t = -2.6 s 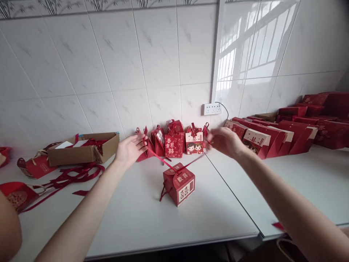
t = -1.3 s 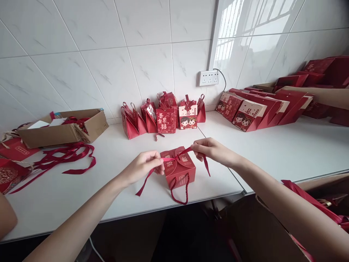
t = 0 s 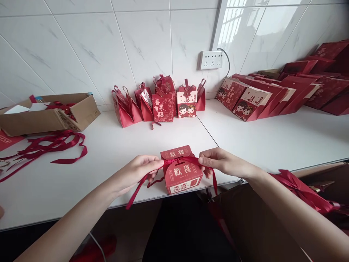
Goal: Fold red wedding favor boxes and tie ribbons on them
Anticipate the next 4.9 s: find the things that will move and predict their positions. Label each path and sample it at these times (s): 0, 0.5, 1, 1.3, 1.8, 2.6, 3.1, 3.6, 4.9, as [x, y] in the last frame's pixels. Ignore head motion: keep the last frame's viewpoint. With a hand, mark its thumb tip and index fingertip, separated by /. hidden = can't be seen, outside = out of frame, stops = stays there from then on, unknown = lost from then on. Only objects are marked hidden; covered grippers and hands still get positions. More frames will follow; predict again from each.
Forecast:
red wedding favor box: [182, 172] [183, 174] [183, 174] [183, 173] [184, 177] [184, 180] [184, 180] [185, 180] [184, 183]
red satin ribbon: [180, 160] [181, 165] [181, 167] [181, 165] [174, 166] [173, 160] [174, 159] [176, 159] [181, 161]
left hand: [166, 161]/[159, 173] [166, 168]/[155, 178] [165, 170]/[153, 179] [165, 168]/[155, 179] [163, 165]/[161, 170] [169, 160]/[173, 163] [182, 149]/[180, 151] [173, 159]/[172, 160] [180, 155]/[179, 174]
right hand: [197, 160]/[206, 172] [199, 165]/[206, 173] [200, 167]/[207, 175] [203, 159]/[209, 171] [181, 160]/[178, 164] [180, 159]/[175, 161] [178, 160]/[176, 163] [180, 157]/[182, 151] [188, 164]/[187, 169]

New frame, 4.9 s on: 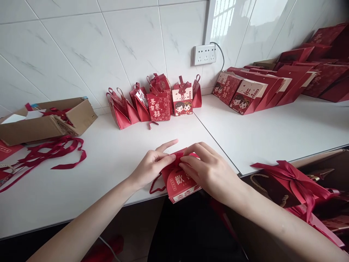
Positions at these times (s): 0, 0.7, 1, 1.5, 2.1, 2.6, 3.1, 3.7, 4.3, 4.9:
red satin ribbon: [177, 159] [178, 165] [180, 168] [183, 169] [182, 168] [183, 169] [185, 168] [185, 167] [187, 166] [187, 164]
left hand: [175, 154]/[175, 172] [166, 160]/[159, 172] [166, 177]/[164, 188] [166, 172]/[162, 185] [168, 171]/[161, 184] [165, 173]/[155, 184] [178, 167]/[179, 170] [177, 168]/[183, 163] [175, 170]/[181, 169] [178, 169]/[185, 166]
right hand: [183, 161]/[183, 167] [198, 160]/[193, 164] [205, 164]/[199, 167] [199, 161]/[210, 177] [197, 163]/[205, 172] [198, 167]/[207, 174] [185, 149]/[191, 159] [182, 150]/[190, 158] [168, 158]/[164, 164] [166, 151]/[174, 151]

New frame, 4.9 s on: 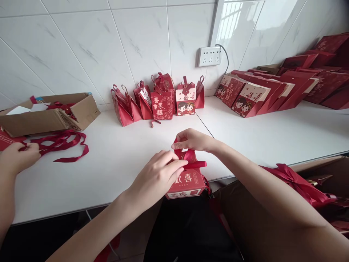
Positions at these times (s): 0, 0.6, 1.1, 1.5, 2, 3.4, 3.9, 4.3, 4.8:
red wedding favor box: [185, 177] [185, 177] [185, 177] [183, 177] [184, 175] [182, 172] [181, 163] [180, 166] [179, 173]
red satin ribbon: [189, 162] [188, 164] [188, 165] [182, 165] [184, 165] [176, 167] [182, 158] [180, 160] [178, 166]
left hand: [180, 166]/[187, 164] [181, 167]/[188, 167] [180, 167]/[188, 162] [167, 162]/[170, 147] [168, 165]/[159, 177] [142, 154]/[152, 156] [160, 154]/[162, 140] [163, 163]/[153, 178] [167, 239]/[162, 260]
right hand: [169, 149]/[177, 149] [160, 149]/[172, 149] [184, 142]/[195, 146] [188, 136]/[193, 143] [194, 163]/[209, 174] [201, 168]/[206, 148] [194, 184]/[196, 148] [184, 191]/[187, 157] [201, 181]/[186, 155]

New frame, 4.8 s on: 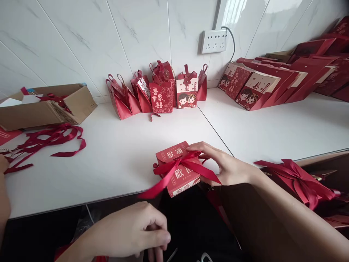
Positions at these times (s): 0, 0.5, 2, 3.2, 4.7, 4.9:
red wedding favor box: [178, 169] [176, 167] [180, 147] [181, 149] [185, 161] [186, 161]
red satin ribbon: [178, 162] [163, 178] [178, 133] [182, 136] [177, 148] [176, 142]
left hand: [166, 237]/[161, 258] [167, 157]/[170, 157] [132, 80]/[134, 94] [164, 136]/[164, 138] [173, 147]/[167, 155] [172, 148]/[173, 142]
right hand: [202, 178]/[186, 151] [179, 188]/[166, 172] [234, 55]/[236, 71] [200, 132]/[201, 128] [181, 142]/[180, 147] [181, 141]/[175, 142]

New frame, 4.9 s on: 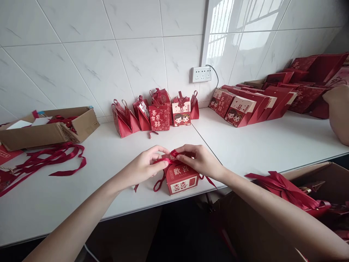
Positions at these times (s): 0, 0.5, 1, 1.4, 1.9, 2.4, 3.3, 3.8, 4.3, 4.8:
red wedding favor box: [182, 175] [181, 176] [180, 176] [180, 177] [182, 179] [179, 180] [175, 179] [176, 178] [175, 179] [177, 181]
red satin ribbon: [172, 157] [173, 159] [173, 157] [173, 157] [175, 158] [174, 162] [175, 161] [174, 162] [174, 165] [172, 168]
left hand: [169, 163]/[170, 157] [171, 155]/[175, 160] [178, 148]/[175, 148] [173, 160]/[174, 162] [177, 158]/[180, 166] [174, 155]/[177, 166] [172, 160]/[174, 167] [167, 159]/[169, 166] [165, 167]/[162, 174] [164, 175]/[160, 177]
right hand: [177, 156]/[172, 157] [175, 159]/[174, 157] [172, 162]/[183, 155] [172, 157]/[184, 157] [176, 158]/[187, 158] [179, 165]/[177, 161] [177, 169]/[179, 169] [182, 162]/[183, 166] [178, 153]/[179, 155] [163, 159]/[159, 156]

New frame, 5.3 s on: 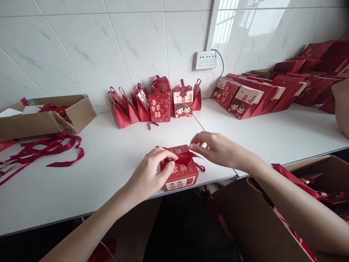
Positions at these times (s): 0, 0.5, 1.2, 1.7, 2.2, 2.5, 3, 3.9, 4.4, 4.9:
left hand: [172, 161]/[176, 162] [172, 159]/[181, 154] [173, 160]/[180, 147] [168, 162]/[160, 174] [166, 162]/[159, 173] [164, 162]/[155, 172] [178, 154]/[179, 159] [176, 154]/[182, 151] stops
right hand: [186, 144]/[191, 148] [178, 140]/[182, 141] [187, 159]/[190, 163] [182, 156]/[195, 168] [188, 153]/[194, 163] [191, 155]/[201, 162] [184, 144]/[186, 146] [187, 140]/[190, 144] [191, 152]/[186, 152] [187, 149]/[185, 153]

